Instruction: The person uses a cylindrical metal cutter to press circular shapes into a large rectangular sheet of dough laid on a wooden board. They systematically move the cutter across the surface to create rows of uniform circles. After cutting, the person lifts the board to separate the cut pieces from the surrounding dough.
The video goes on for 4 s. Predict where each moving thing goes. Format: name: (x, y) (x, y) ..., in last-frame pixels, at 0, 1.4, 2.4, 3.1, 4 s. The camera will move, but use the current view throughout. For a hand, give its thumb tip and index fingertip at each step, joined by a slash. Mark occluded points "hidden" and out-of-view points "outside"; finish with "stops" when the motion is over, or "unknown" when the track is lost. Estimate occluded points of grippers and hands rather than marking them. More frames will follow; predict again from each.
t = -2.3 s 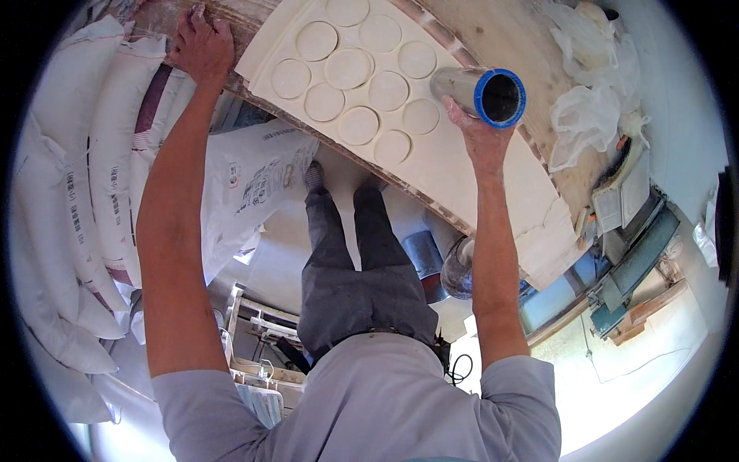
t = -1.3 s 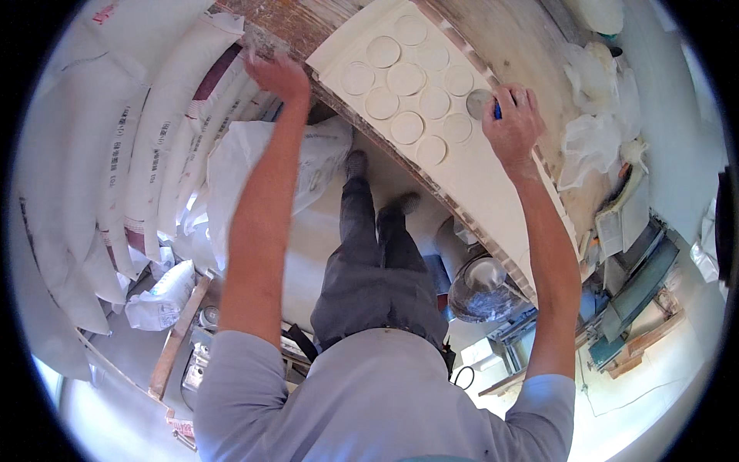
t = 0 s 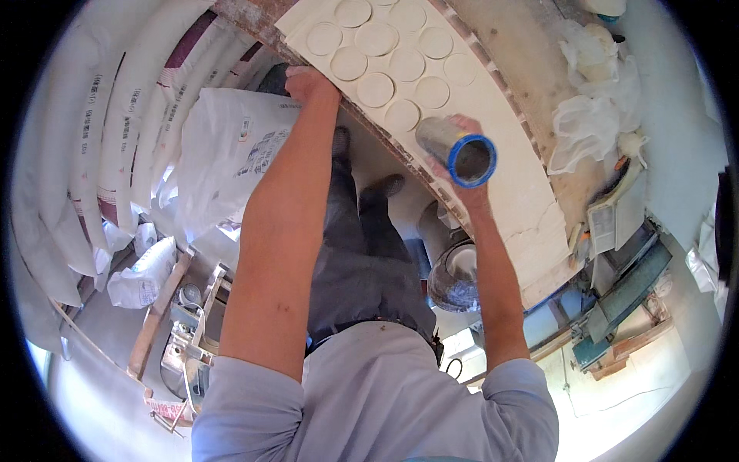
cylindrical metal dough cutter with blue rim: (451, 148) (429, 146) (480, 131) (460, 125) (487, 124)
left hand: (295, 65)/(307, 75) (310, 78)/(330, 81) (333, 82)/(329, 89) (315, 84)/(332, 84) (330, 84)/(317, 89)
right hand: (429, 154)/(458, 118) (428, 155)/(427, 147) (453, 140)/(485, 115) (467, 131)/(468, 117) (464, 125)/(492, 113)

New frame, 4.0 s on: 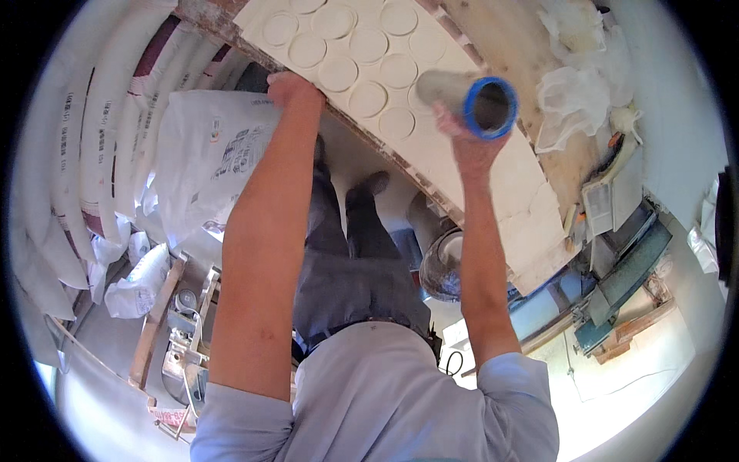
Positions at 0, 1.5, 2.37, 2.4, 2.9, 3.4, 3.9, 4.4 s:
cylindrical metal dough cutter with blue rim: (462, 98) (468, 75) (444, 159) (443, 160) (430, 167) (427, 157) (437, 161) (471, 133)
left hand: (303, 75)/(290, 81) (301, 71)/(292, 79) (293, 67)/(293, 68) (293, 66)/(293, 67) (286, 70)/(297, 71) (323, 103)/(343, 105) (314, 99)/(331, 99) (322, 101)/(327, 101)
right hand: (436, 101)/(468, 87) (459, 72)/(488, 53) (419, 168)/(447, 138) (419, 168)/(447, 139) (434, 183)/(450, 157) (430, 162)/(430, 157) (423, 169)/(454, 145) (445, 145)/(468, 134)

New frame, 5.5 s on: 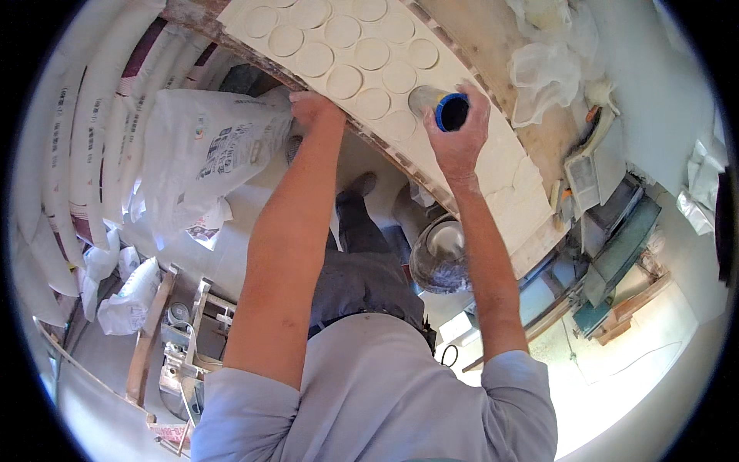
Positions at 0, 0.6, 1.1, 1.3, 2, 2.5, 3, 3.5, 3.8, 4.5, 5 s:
cylindrical metal dough cutter with blue rim: (436, 106) (475, 90) (467, 84) (457, 81) (468, 83) (449, 161) (443, 158) (428, 146) (441, 156) (466, 130) (464, 133)
left hand: (295, 93)/(311, 98) (288, 96)/(306, 98) (296, 93)/(309, 96) (304, 93)/(310, 99) (306, 85)/(312, 93) (299, 91)/(304, 91) (305, 84)/(311, 85) (302, 94)/(311, 98) (317, 89)/(303, 92) (315, 87)/(304, 93) (305, 88)/(302, 90)
right hand: (428, 108)/(453, 88) (456, 95)/(483, 87) (467, 88)/(503, 63) (465, 76)/(466, 67) (445, 87)/(466, 81) (432, 168)/(456, 144) (433, 172)/(464, 143) (425, 160)/(427, 153) (430, 156)/(452, 144) (445, 141)/(465, 127) (462, 145)/(484, 123)

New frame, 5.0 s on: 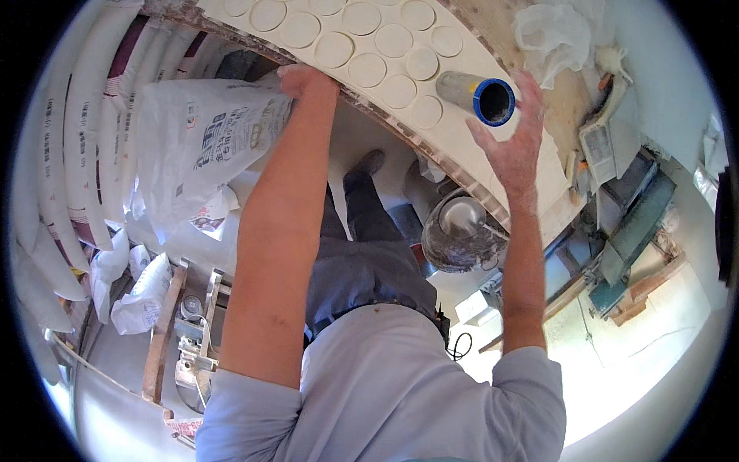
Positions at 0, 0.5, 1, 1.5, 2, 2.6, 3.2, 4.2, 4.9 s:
cylindrical metal dough cutter with blue rim: (472, 94) (467, 94) (474, 89) (506, 73) (503, 68) (487, 65) (513, 72) (471, 146) (461, 139)
left hand: (301, 63)/(299, 66) (307, 66)/(307, 71) (301, 57)/(293, 68) (303, 61)/(299, 67) (302, 66)/(299, 70) (298, 61)/(302, 71) (355, 93)/(335, 90) (346, 78)/(338, 85) (341, 88)/(349, 89)
right hand: (471, 107)/(494, 82) (469, 92)/(470, 87) (453, 98)/(482, 80) (489, 76)/(508, 70) (498, 74)/(520, 57) (493, 55)/(500, 50) (488, 75)/(509, 62) (458, 161)/(483, 129) (459, 147)/(462, 136)

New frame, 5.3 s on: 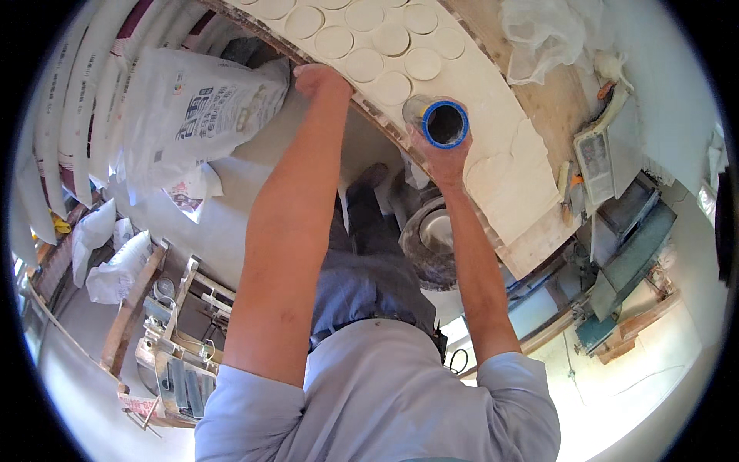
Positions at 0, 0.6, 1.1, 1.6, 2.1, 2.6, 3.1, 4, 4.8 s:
cylindrical metal dough cutter with blue rim: (433, 119) (480, 105) (461, 94) (459, 95) (486, 103) (503, 79) (494, 78) (519, 91) (466, 151)
left hand: (320, 65)/(323, 73) (312, 69)/(327, 69) (324, 71)/(333, 70) (318, 72)/(333, 72) (331, 71)/(326, 78) (333, 80)/(324, 77) (338, 70)/(331, 76) (336, 78)/(323, 78) (329, 63)/(325, 67)
right hand: (414, 128)/(443, 104) (454, 114)/(479, 96) (467, 106)/(471, 84) (460, 102)/(464, 88) (466, 112)/(496, 97) (486, 86)/(507, 79) (499, 76)/(501, 63) (492, 98)/(518, 89) (452, 163)/(481, 137)

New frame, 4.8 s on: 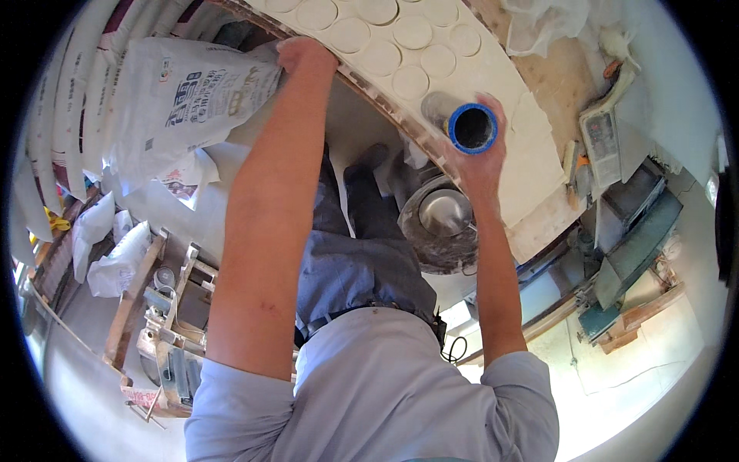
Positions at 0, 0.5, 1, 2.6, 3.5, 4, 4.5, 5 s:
cylindrical metal dough cutter with blue rim: (456, 119) (439, 106) (456, 115) (473, 84) (523, 76) (514, 69) (500, 63) (509, 67)
left hand: (307, 41)/(303, 45) (304, 47)/(310, 47) (316, 52)/(308, 52) (299, 46)/(308, 51) (311, 55)/(302, 56) (312, 60)/(306, 58) (321, 61)/(310, 59) (317, 53)/(308, 52)
right hand: (441, 133)/(472, 103) (443, 116)/(441, 108) (435, 125)/(466, 102) (480, 91)/(481, 87) (509, 75)/(529, 73) (500, 74)/(522, 67) (508, 62)/(511, 57) (485, 64)/(511, 61)

